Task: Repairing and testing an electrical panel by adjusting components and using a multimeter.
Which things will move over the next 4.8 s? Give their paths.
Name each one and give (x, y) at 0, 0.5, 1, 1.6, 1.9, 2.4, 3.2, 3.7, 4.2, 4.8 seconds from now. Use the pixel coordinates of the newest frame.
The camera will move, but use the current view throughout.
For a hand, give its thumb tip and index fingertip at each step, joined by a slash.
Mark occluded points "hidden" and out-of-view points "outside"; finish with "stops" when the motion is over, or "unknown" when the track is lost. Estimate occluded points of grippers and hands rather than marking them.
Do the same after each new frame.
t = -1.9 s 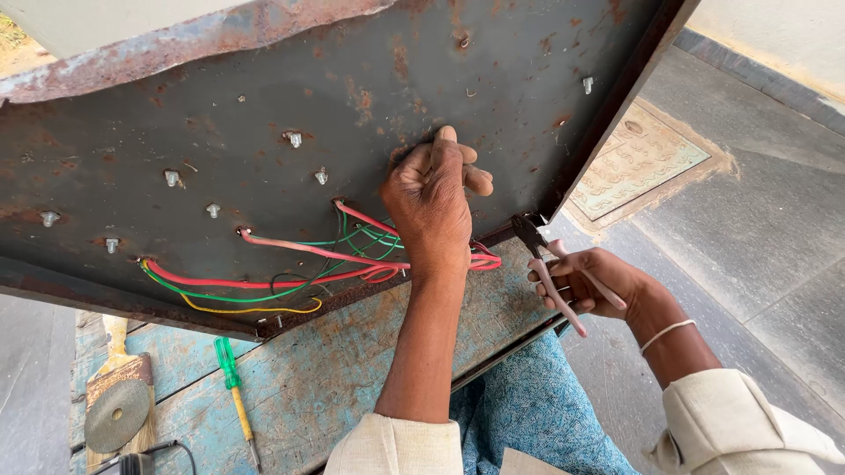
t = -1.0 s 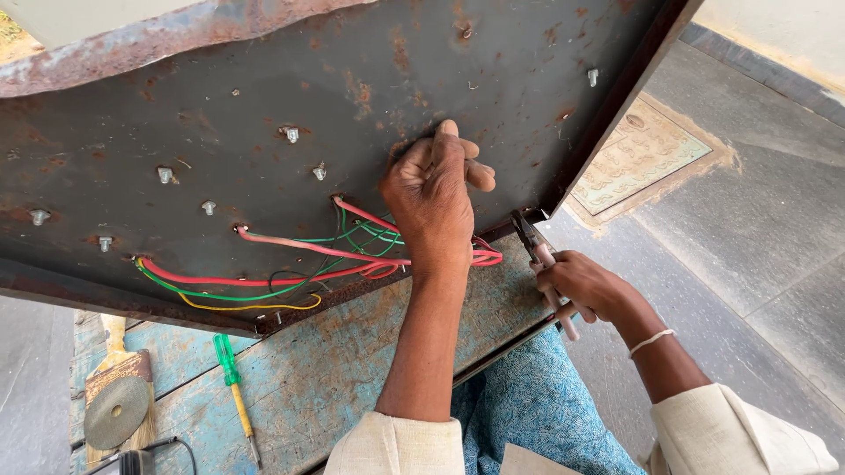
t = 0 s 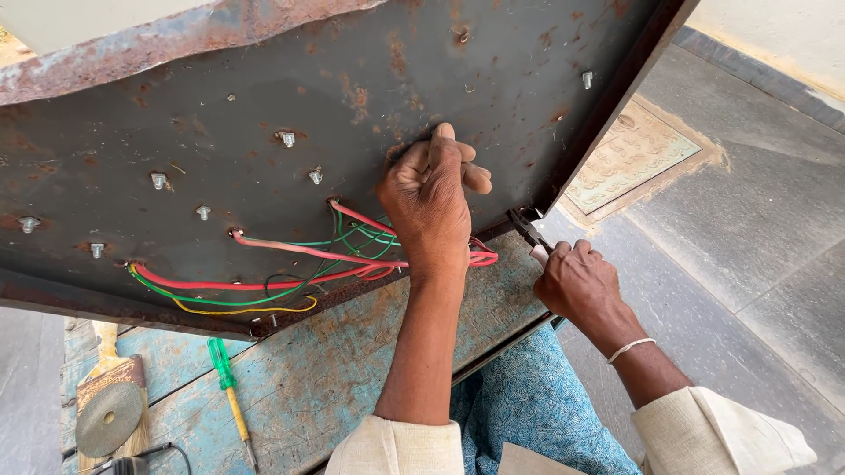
pink-handled pliers: (539, 248) (542, 260) (548, 261) (543, 249) (541, 261) (508, 274) (512, 287) (512, 287) (514, 287) (528, 272)
rusty grey electrical panel with wires: (326, 149) (327, 150) (328, 151) (327, 149) (330, 153) (331, 151) (337, 162) (337, 165) (340, 161) (339, 157)
left hand: (448, 127)/(472, 154) (450, 126)/(474, 154) (451, 129)/(476, 155) (450, 128)/(475, 154) (453, 129)/(477, 158) (453, 130)/(477, 158) (460, 140)/(486, 167) (461, 141)/(485, 167) (460, 137)/(486, 165) (461, 133)/(485, 163)
right hand: (548, 278)/(567, 264) (538, 278)/(543, 280) (544, 279)/(543, 278) (554, 277)/(570, 269) (538, 275)/(536, 281) (511, 299)/(529, 286) (515, 212)/(515, 221) (520, 212)/(512, 223) (499, 252)/(521, 245) (519, 253)/(512, 263)

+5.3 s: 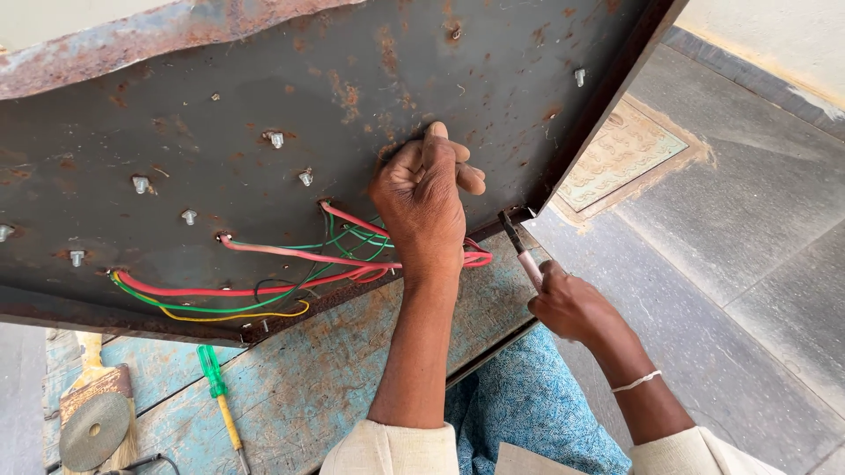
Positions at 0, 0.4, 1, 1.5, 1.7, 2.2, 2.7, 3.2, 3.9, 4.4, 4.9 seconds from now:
pink-handled pliers: (527, 260) (535, 253) (538, 250) (540, 253) (543, 262) (536, 249) (536, 247) (542, 255) (540, 244) (544, 249) (539, 243)
right hand: (536, 303)/(544, 280) (551, 291)/(569, 267) (552, 285)/(567, 254) (548, 285)/(544, 284) (549, 274)/(523, 269) (543, 286)/(555, 281) (548, 286)/(565, 260) (547, 285)/(547, 276) (555, 285)/(568, 250) (550, 285)/(558, 280) (555, 279)/(572, 244)

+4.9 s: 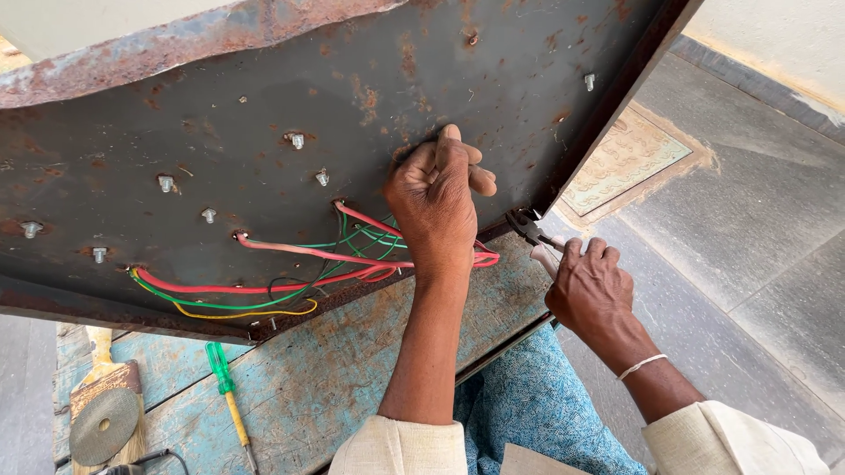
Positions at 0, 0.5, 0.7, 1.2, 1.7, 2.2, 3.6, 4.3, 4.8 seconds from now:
right hand: (559, 285)/(577, 251) (551, 273)/(574, 253) (565, 282)/(565, 267) (569, 289)/(562, 274) (561, 281)/(578, 257) (563, 282)/(564, 272) (562, 284)/(582, 257) (550, 284)/(555, 287) (561, 282)/(580, 248)

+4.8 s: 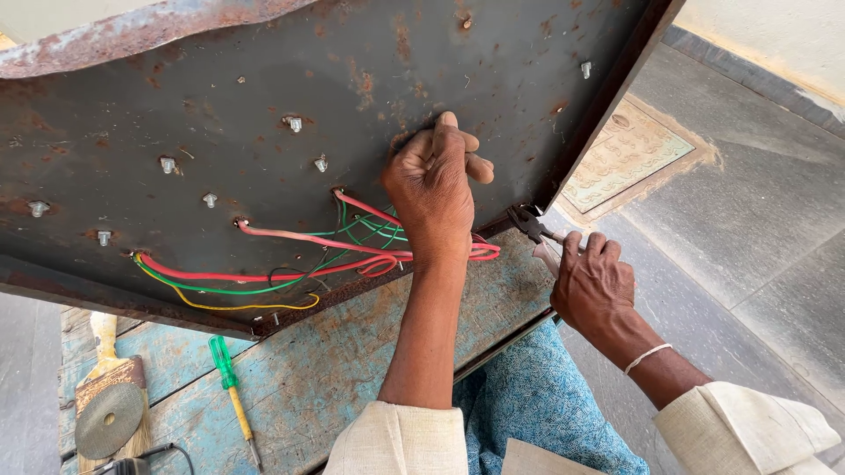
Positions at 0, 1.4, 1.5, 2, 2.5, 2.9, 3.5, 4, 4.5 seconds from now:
right hand: (560, 276)/(578, 242) (557, 281)/(567, 272) (559, 280)/(572, 258) (559, 282)/(576, 252) (558, 270)/(539, 266) (557, 278)/(568, 271) (564, 281)/(569, 258) (549, 283)/(552, 279) (559, 281)/(566, 259)

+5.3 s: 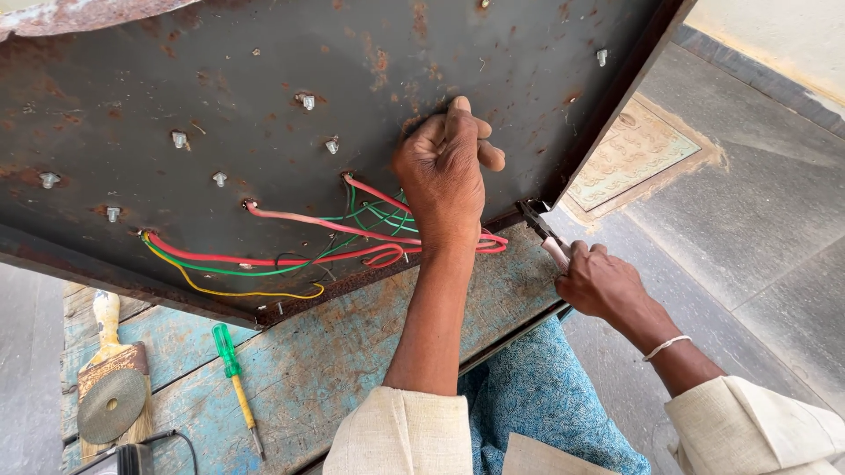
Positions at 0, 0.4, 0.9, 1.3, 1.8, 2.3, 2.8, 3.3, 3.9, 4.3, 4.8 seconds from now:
right hand: (567, 279)/(577, 259) (569, 280)/(585, 250) (565, 279)/(563, 273) (568, 279)/(577, 273) (566, 273)/(586, 245) (563, 280)/(575, 244) (547, 279)/(548, 274) (554, 285)/(551, 278) (563, 286)/(588, 260) (560, 282)/(567, 269) (550, 282)/(555, 276)

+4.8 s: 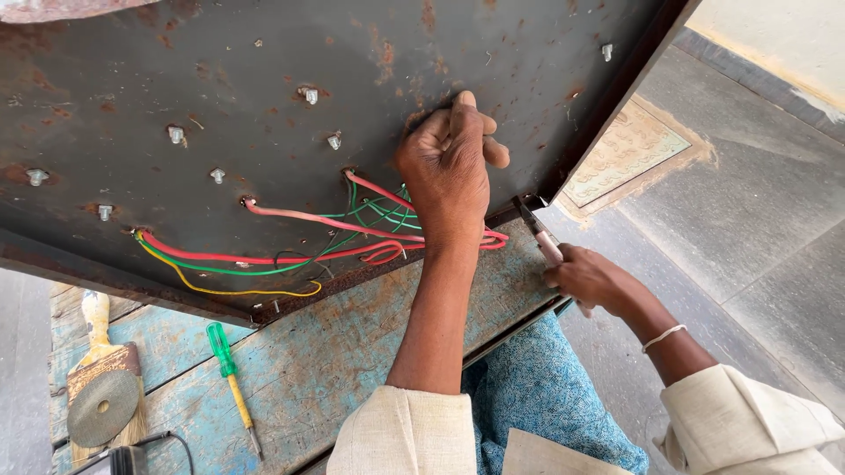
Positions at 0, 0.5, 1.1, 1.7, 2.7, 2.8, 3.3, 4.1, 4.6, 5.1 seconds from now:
pink-handled pliers: (547, 244) (552, 244) (545, 240) (554, 249) (553, 241) (551, 240) (551, 248) (463, 325) (414, 320) (405, 319)
rusty grey electrical panel with wires: (345, 120) (345, 121) (347, 122) (347, 120) (348, 122) (349, 121) (349, 120) (305, 141) stops
left hand: (467, 95)/(494, 128) (472, 95)/(496, 128) (472, 96)/(496, 132) (473, 96)/(497, 131) (473, 94)/(497, 128) (474, 92)/(498, 127) (475, 86)/(496, 126) (443, 76)/(452, 116) stops
right hand: (547, 276)/(551, 270) (552, 275)/(547, 261) (556, 278)/(574, 257) (568, 263)/(543, 259) (570, 276)/(579, 239) (570, 277)/(571, 241) (554, 280)/(557, 267) (464, 358)/(459, 340) (418, 333)/(398, 333) (398, 330)/(378, 323)

